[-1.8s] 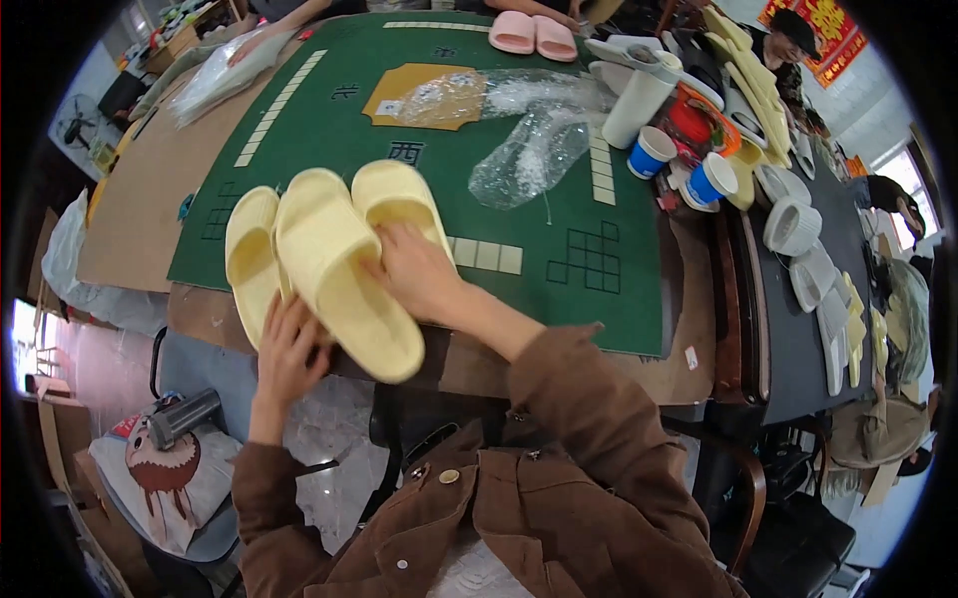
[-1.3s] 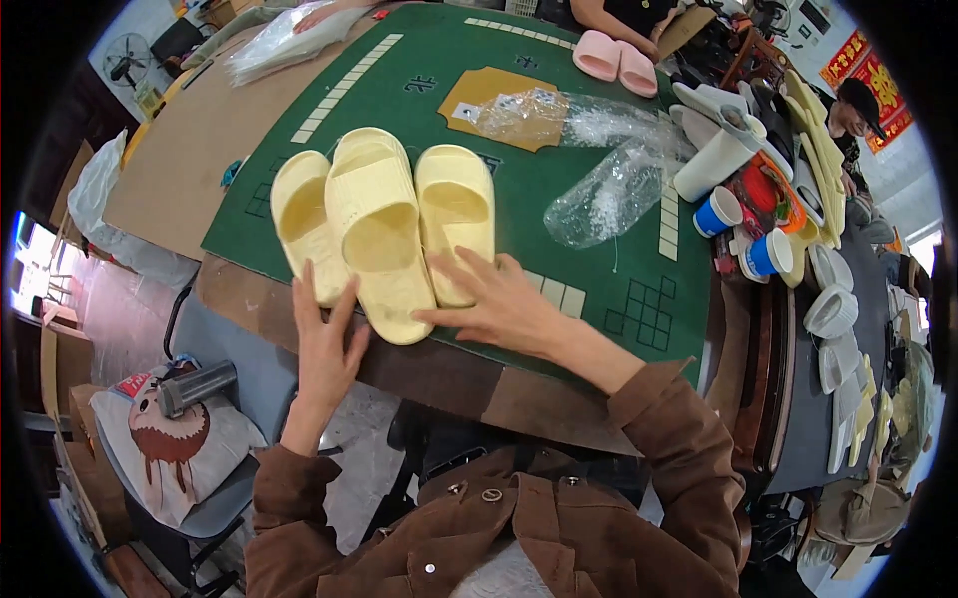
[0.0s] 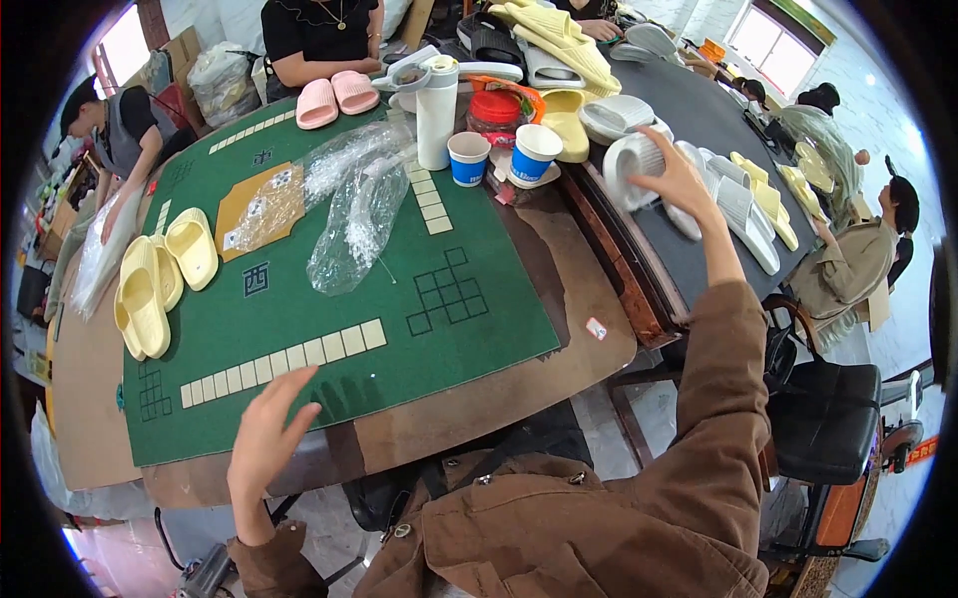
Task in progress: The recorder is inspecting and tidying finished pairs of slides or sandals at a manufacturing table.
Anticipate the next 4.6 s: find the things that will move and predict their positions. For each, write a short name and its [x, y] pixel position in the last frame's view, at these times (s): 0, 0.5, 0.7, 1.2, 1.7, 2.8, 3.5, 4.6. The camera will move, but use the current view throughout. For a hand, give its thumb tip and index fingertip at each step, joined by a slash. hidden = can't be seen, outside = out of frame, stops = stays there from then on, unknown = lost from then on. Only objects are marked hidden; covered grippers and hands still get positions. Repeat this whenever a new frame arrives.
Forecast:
light grey slide sandal: [635, 169] [421, 342] [403, 362] [399, 235] [437, 292] [452, 432] [458, 453] [425, 411]
light grey slide sandal: [686, 194] [521, 415] [511, 409] [442, 351] [442, 351] [442, 351] [442, 351] [458, 325]
left hand: [312, 409]/[309, 370] [370, 422]/[331, 366] [362, 420]/[320, 373] [423, 421]/[397, 372] [431, 403]/[419, 353] [334, 412]/[347, 373] [391, 442]/[362, 401] [448, 442]/[410, 382]
right hand: [631, 177]/[643, 127] [431, 366]/[393, 309] [445, 345]/[417, 296] [429, 228]/[418, 211] [484, 326]/[484, 289] [463, 474]/[442, 456] [510, 424]/[500, 393] [489, 349]/[486, 336]

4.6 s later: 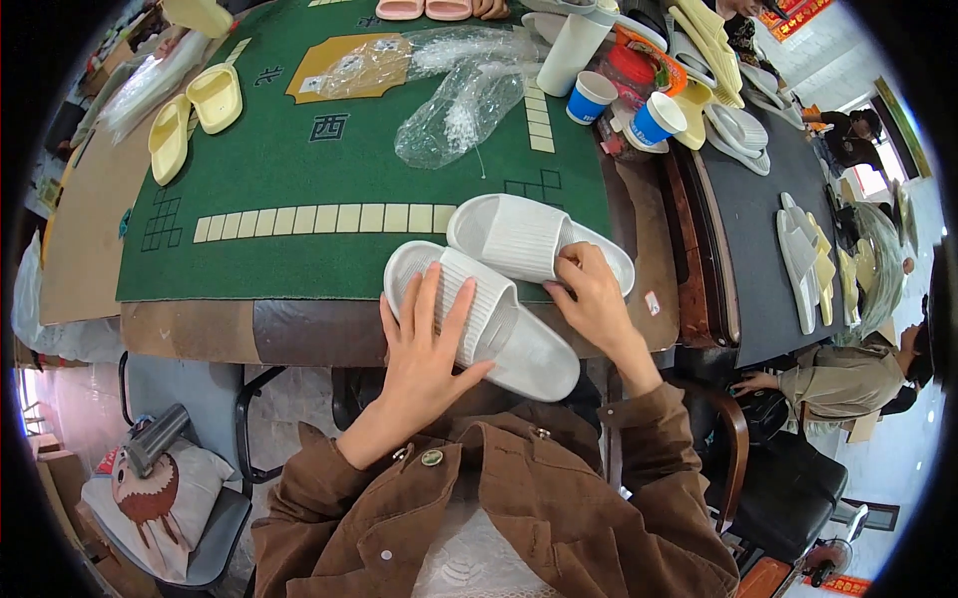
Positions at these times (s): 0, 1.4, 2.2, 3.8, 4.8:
light grey slide sandal: [479, 318] [438, 245] [377, 270] [375, 273] [156, 183]
light grey slide sandal: [539, 244] [510, 281] [464, 287] [469, 271] [204, 131]
light grey slide sandal: hidden [739, 167] [598, 235] [597, 226] [589, 225]
light grey slide sandal: hidden [761, 168] [621, 284] [618, 277] [607, 275]
left hand: [480, 361]/[471, 283] [470, 334]/[475, 278] [434, 339]/[433, 286] [491, 375]/[504, 334] [214, 173]/[217, 143]
right hand: [553, 281]/[555, 267] [761, 192]/[755, 183] [636, 352]/[617, 344] [823, 308]/[798, 290] [627, 327]/[643, 249]

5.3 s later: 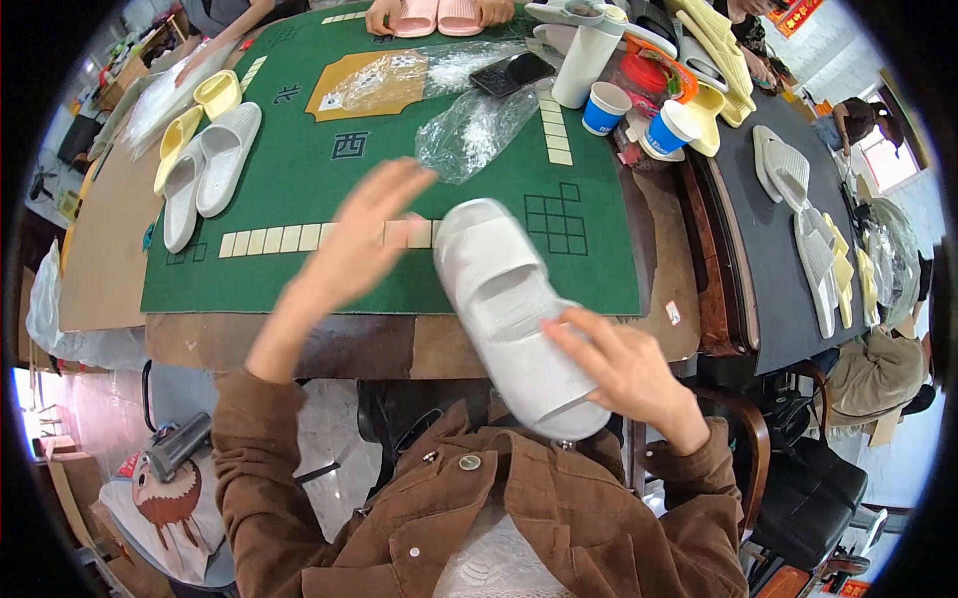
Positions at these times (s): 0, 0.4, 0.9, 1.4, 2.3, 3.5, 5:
light grey slide sandal: [491, 277] [442, 290] [399, 283] [457, 322] [465, 304] [461, 307] [433, 311]
light grey slide sandal: [536, 351] [550, 371] [589, 333] [543, 304] [547, 290] [543, 294] [516, 316]
left hand: [408, 227]/[418, 178] [457, 243]/[455, 198] [416, 250]/[417, 202] [483, 301]/[481, 245] [543, 360]/[570, 337] [505, 359]/[484, 322] [490, 311]/[459, 285]
right hand: [587, 373]/[551, 321] [627, 380]/[585, 356] [654, 283]/[625, 262] [518, 210]/[507, 197] [532, 402]/[509, 397] [542, 324]/[536, 320] [496, 375]/[496, 306]

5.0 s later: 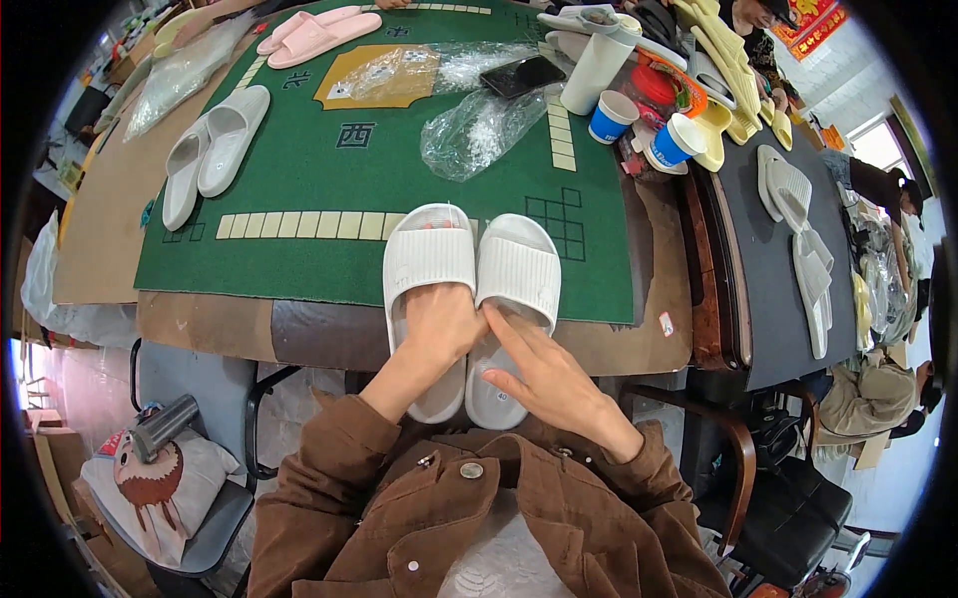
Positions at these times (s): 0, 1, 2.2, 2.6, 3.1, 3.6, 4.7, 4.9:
left hand: [487, 311]/[457, 283] [486, 299]/[458, 238] [476, 216]/[475, 213] [469, 213]/[467, 212] [471, 217]/[470, 213] [473, 217]/[470, 215] [473, 218]/[470, 217] [472, 225]/[469, 223]
right hand: [488, 374]/[493, 305] [476, 202]/[468, 198] [496, 211]/[487, 206] [498, 208]/[487, 194] [492, 214]/[488, 210] [487, 216]/[485, 213] [503, 216]/[505, 209] [646, 201]/[639, 190]

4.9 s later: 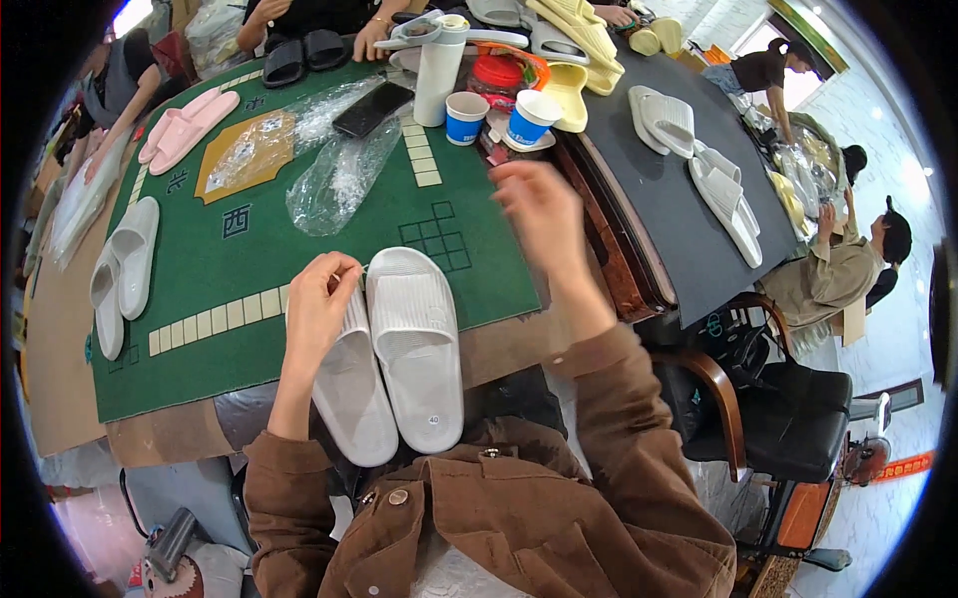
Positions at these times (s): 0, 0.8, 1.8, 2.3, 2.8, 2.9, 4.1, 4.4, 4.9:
light grey slide sandal: [347, 366] [347, 366] [331, 367] [324, 353] [323, 351] [320, 347] [194, 386] [139, 407] [115, 335]
light grey slide sandal: [415, 348] [415, 348] [415, 348] [415, 348] [378, 329] [400, 344] [241, 351] [167, 363] [146, 287]
light grey slide sandal: [724, 214] [695, 217] [443, 286] [470, 299] [451, 335] [469, 325] [392, 341] stops
light grey slide sandal: [728, 179] [728, 179] [728, 179] [728, 179] [515, 299] [530, 298] [436, 304] stops
left hand: [352, 273]/[350, 271] [353, 305]/[351, 286] [388, 383]/[383, 322] [395, 426]/[392, 377] [404, 405]/[383, 360] [403, 403]/[385, 355] [301, 432]/[258, 397] [216, 434]/[183, 416] [164, 340]/[141, 327]
right hand: [507, 188]/[498, 179] [693, 228]/[687, 221] [476, 333]/[465, 333] [504, 304]/[501, 268] [489, 323]/[486, 302] [513, 319]/[511, 301] [426, 316]/[438, 297] stops

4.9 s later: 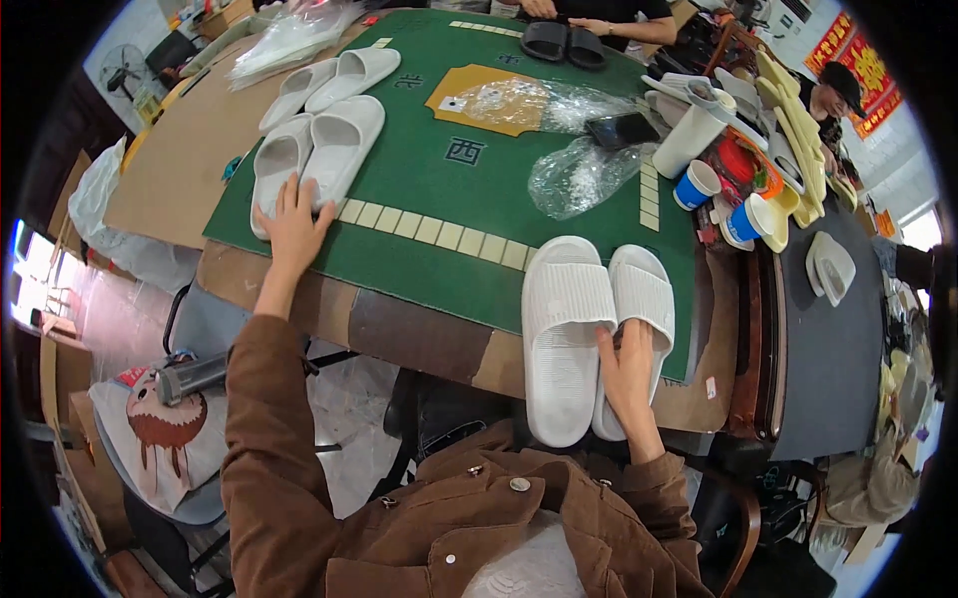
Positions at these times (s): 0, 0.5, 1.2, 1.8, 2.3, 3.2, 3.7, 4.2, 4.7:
light grey slide sandal: [280, 172] [299, 123] [306, 130] stops
light grey slide sandal: [341, 151] [354, 108] [364, 117] stops
light grey slide sandal: [566, 339] [529, 315] [534, 323] [521, 313] [488, 300] [488, 300] [488, 300] [488, 300] [476, 296]
light grey slide sandal: [638, 335] [626, 325] [580, 351] [580, 351] [580, 351] [580, 351] [580, 351] [580, 351] [569, 317]
light grey slide sandal: [820, 271] [820, 271] [821, 271] [784, 266] [568, 276] [496, 258] [605, 330] [629, 361] [630, 359]
light grey slide sandal: [834, 268] [834, 268] [833, 275] [807, 348] [637, 342] [633, 337] [708, 354] [686, 349] [687, 340]
left hand: [328, 206]/[310, 182] [324, 156]/[316, 135] [548, 351]/[577, 307] [559, 342]/[557, 317] [511, 308]/[525, 277] [383, 225]/[405, 216] [597, 244]/[571, 250] [574, 326]/[581, 298] [521, 350]/[535, 306]
right hand: [603, 333]/[619, 327] [567, 340]/[571, 310] [828, 289]/[824, 288] [827, 409]/[828, 391] [685, 385]/[693, 358] [726, 368]/[724, 350] [749, 276]/[743, 273] [671, 378]/[683, 372] [671, 349]/[682, 333]

